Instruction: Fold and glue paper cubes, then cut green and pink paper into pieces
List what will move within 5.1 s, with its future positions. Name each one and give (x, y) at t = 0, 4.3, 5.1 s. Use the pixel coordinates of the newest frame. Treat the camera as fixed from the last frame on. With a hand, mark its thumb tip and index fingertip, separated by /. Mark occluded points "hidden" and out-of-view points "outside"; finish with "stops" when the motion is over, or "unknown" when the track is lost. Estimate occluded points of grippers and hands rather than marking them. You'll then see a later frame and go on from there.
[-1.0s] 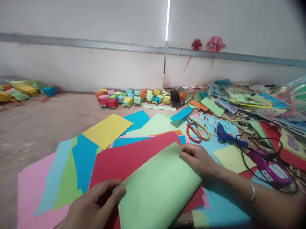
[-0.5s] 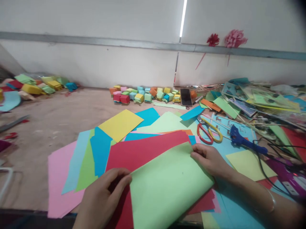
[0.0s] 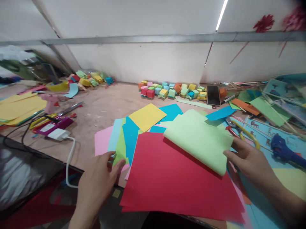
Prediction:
pale mint green paper sheet: (198, 141) (155, 149) (155, 149)
lime green paper sheet: hidden (176, 122) (184, 127)
left hand: (122, 158)/(115, 155) (170, 164)/(173, 168) unknown
right hand: (223, 148)/(220, 139) (211, 161)/(230, 131) (223, 162)/(213, 161)

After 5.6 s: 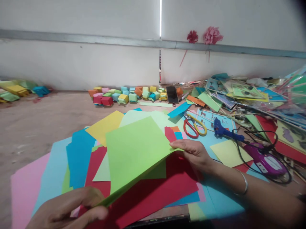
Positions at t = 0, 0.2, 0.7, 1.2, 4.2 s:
lime green paper sheet: (138, 154) (138, 153) (141, 159) (139, 179) (155, 184)
lime green paper sheet: (134, 132) (135, 131) (142, 136) stops
right hand: (180, 152)/(169, 147) (179, 147)/(171, 149) (178, 143)/(179, 149) (190, 175)/(181, 186) (179, 149)/(178, 140)

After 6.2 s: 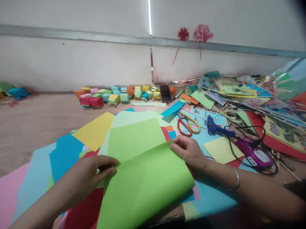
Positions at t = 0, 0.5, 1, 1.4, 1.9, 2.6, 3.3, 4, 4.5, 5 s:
lime green paper sheet: (146, 184) (146, 177) (147, 177) (146, 168) (147, 170) (148, 167) (149, 165) (150, 167) (151, 168) (148, 172)
left hand: (116, 168)/(117, 169) (122, 160)/(120, 162) (120, 157)/(119, 161) (125, 144)/(122, 148) (126, 146)/(126, 148) (126, 143)/(125, 147) (122, 144)/(125, 149) (137, 144)/(153, 143) (157, 144)/(159, 145) (157, 174)/(167, 144)
right hand: (171, 146)/(174, 148) (173, 142)/(175, 145) (173, 143)/(174, 145) (176, 140)/(177, 144) (176, 142)/(176, 144) (177, 141)/(176, 143) (176, 140)/(177, 143) stops

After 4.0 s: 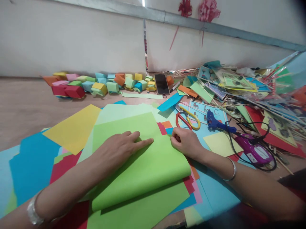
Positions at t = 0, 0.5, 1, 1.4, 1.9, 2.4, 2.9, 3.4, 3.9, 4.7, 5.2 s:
lime green paper sheet: (146, 169) (147, 170) (144, 175) (137, 180) (139, 181) (143, 180) (144, 181) (139, 182) (137, 182) (139, 183) (141, 184)
left hand: (130, 144)/(149, 141) (154, 142)/(156, 143) (154, 177)/(165, 142) (153, 179)/(166, 142) (154, 176)/(165, 141) (154, 176)/(166, 141) (155, 177)/(166, 141) (157, 174)/(167, 142) (157, 174)/(166, 142) (156, 176)/(167, 142) (156, 174)/(165, 140)
right hand: (174, 137)/(176, 140) (174, 137)/(175, 140) (173, 137)/(175, 140) (158, 165)/(160, 154) (164, 225)/(153, 183) outside/(150, 209) (184, 218)/(190, 193) outside/(150, 194) outside/(115, 206) outside/(177, 184) unknown

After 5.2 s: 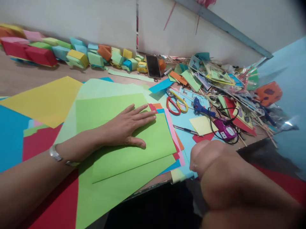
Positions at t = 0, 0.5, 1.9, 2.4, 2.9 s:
lime green paper sheet: (134, 151) (131, 150) (135, 139) (141, 130) (141, 130)
left hand: (147, 147)/(156, 119) (146, 110)/(151, 104) (102, 130)/(110, 115) (115, 146)/(121, 155) unknown

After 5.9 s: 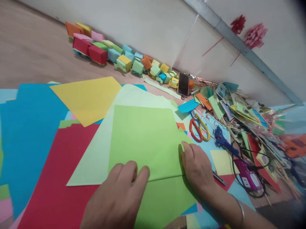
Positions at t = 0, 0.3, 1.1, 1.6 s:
lime green paper sheet: (151, 156) (152, 152) (154, 157) (157, 154)
right hand: (186, 151)/(183, 145) (185, 151)/(179, 143) (183, 149)/(178, 144) (181, 174)/(178, 155)

